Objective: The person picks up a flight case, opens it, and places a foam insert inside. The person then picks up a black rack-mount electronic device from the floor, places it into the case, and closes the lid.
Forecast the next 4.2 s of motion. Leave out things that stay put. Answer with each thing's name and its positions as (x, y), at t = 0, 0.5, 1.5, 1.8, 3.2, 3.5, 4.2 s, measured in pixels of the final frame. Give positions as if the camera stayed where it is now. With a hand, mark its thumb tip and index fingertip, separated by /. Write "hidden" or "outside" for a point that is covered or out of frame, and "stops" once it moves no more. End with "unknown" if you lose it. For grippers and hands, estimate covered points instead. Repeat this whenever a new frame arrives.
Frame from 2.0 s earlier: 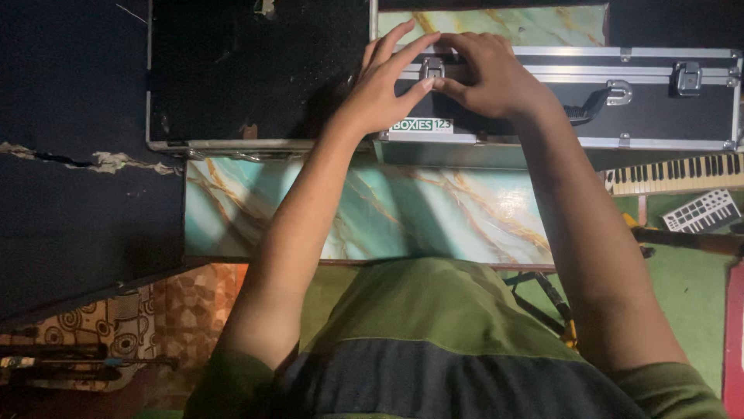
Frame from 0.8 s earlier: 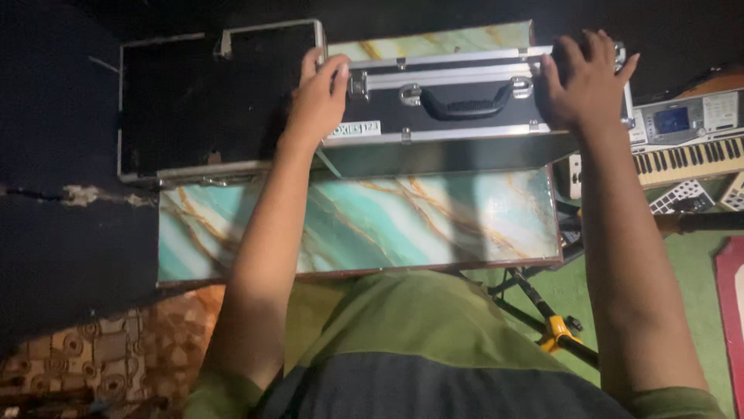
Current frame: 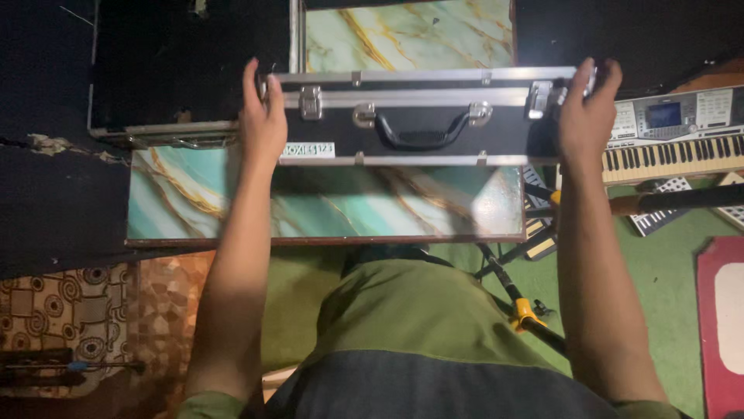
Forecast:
black Ashley flight case with aluminium edges: (424, 119) (421, 162) (421, 177) (422, 178) (419, 176) (418, 176) (418, 167)
left hand: (273, 83)/(256, 64) (266, 171)/(271, 144) (315, 212)/(293, 182) (401, 204)/(394, 171) (299, 181)/(310, 180) (292, 187)/(320, 182) (260, 211)/(281, 193)
right hand: (586, 65)/(611, 56) (585, 154)/(569, 152) (536, 213)/(546, 182) (451, 197)/(456, 163) (549, 172)/(531, 174) (551, 165)/(520, 161) (593, 163)/(568, 160)

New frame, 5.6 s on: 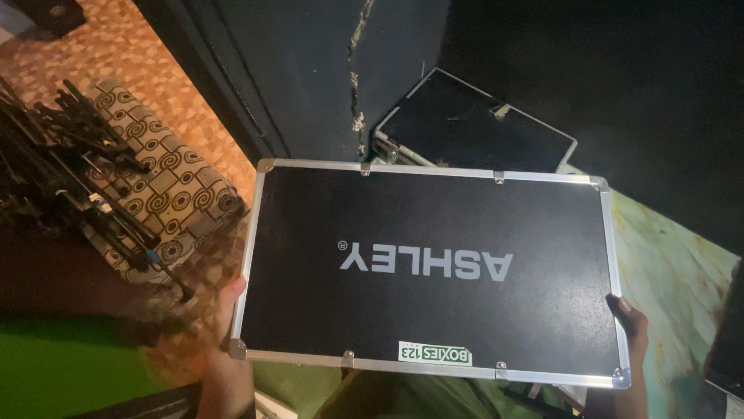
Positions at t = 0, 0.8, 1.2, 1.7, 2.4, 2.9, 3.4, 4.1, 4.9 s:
black Ashley flight case with aluminium edges: (428, 270) (429, 271) (425, 272) (418, 281) (411, 253) (421, 276) (397, 266) (377, 240) (376, 236)
left hand: (242, 277)/(258, 263) (244, 277)/(258, 263) (236, 282)/(254, 272) (229, 300)/(251, 286) (249, 274)/(263, 258) (295, 301)/(275, 264) (388, 347)/(373, 283) (367, 314)/(352, 252) (363, 308)/(349, 245)
right hand: (628, 304)/(605, 298) (626, 314)/(612, 305) (624, 314)/(603, 306) (604, 301)/(575, 287) (573, 262)/(545, 241) (585, 275)/(555, 255) (566, 301)/(551, 254) (535, 257)/(549, 224) (455, 304)/(473, 247)

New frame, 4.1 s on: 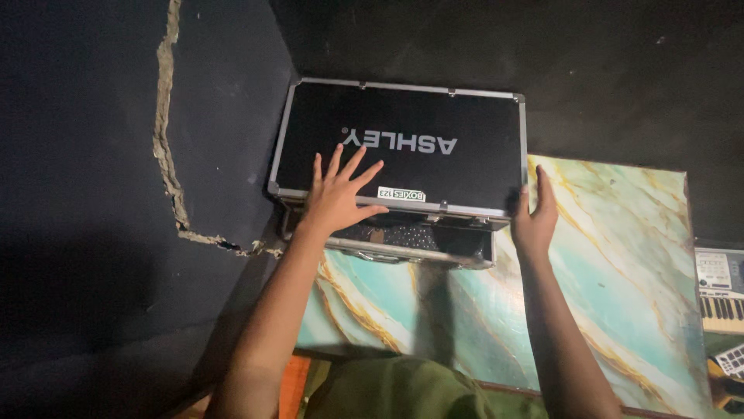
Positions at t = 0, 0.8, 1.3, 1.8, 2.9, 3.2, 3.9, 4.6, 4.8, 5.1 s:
left hand: (385, 213)/(380, 165) (382, 209)/(378, 159) (386, 211)/(379, 164) (395, 222)/(386, 172) (458, 356)/(465, 298) (442, 361)/(464, 321) outside outside outside outside
right hand: (521, 185)/(537, 164) (453, 215)/(474, 173) (455, 215)/(473, 174) (462, 213)/(487, 168) (589, 382)/(623, 338) outside outside outside outside outside

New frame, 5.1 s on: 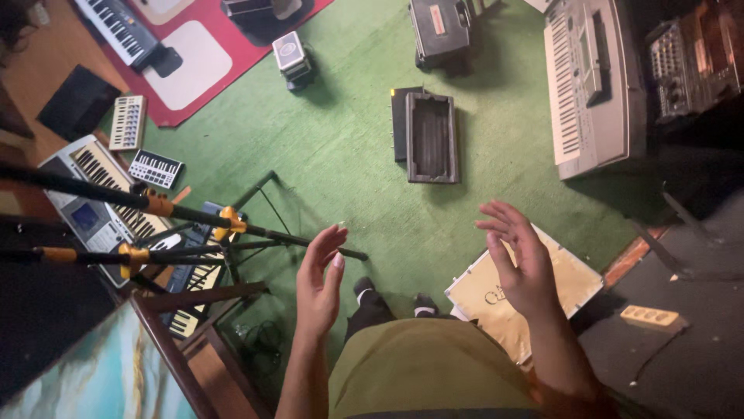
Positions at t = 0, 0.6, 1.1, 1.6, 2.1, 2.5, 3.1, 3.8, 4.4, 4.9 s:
left hand: (340, 256)/(335, 227) (280, 188)/(283, 161) (268, 193)/(269, 164) (223, 304)/(204, 282) outside outside outside outside outside outside
right hand: (489, 235)/(493, 202) (418, 207)/(430, 177) (410, 202)/(420, 172) (379, 205)/(366, 174) (282, 310)/(250, 294) outside outside outside outside outside

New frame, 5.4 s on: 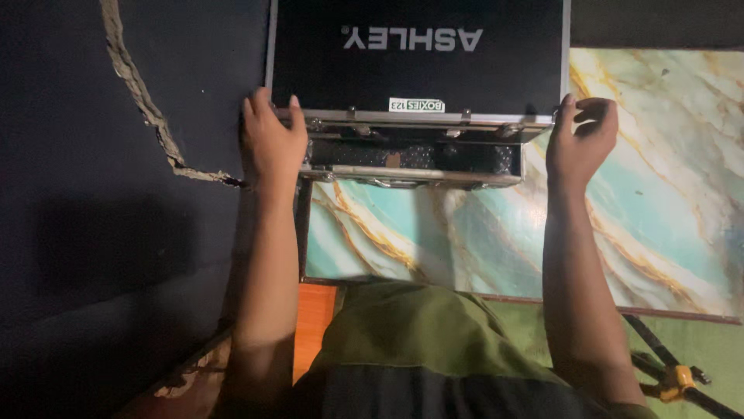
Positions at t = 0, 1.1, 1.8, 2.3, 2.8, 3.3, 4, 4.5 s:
black Ashley flight case with aluminium edges: (416, 56) (420, 67) (498, 104) (597, 131) (637, 145) (637, 162) (592, 166) (635, 170)
left hand: (295, 105)/(274, 97) (297, 125)/(280, 120) (363, 166)/(350, 157) (507, 198)/(492, 177) (567, 212)/(543, 186) (578, 221)/(555, 196) (536, 229)/(513, 208) (599, 161)/(589, 131)
right hand: (565, 100)/(576, 109) (578, 112)/(558, 106) (679, 168)/(656, 156) outside outside outside outside outside

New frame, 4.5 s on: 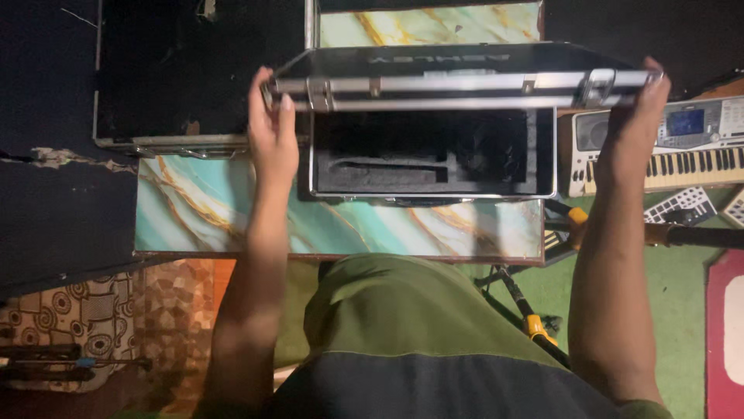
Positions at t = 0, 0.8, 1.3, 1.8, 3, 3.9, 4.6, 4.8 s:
black Ashley flight case with aluminium edges: (439, 126) (436, 70) (434, 72) (432, 96) stops
black handheld microphone: hidden (401, 98) (401, 98) (401, 98) (386, 178) (387, 165) stops
left hand: (285, 101)/(262, 72) outside outside (358, 31)/outside (346, 187)/(345, 160) (406, 159)/(399, 153) (451, 150)/(454, 144) (449, 155)/(454, 144)
right hand: (655, 86)/(643, 64) outside outside (519, 40)/(540, 5) (436, 183)/(436, 166) (476, 158)/(482, 153) (460, 143)/(479, 115) (460, 151)/(481, 120)

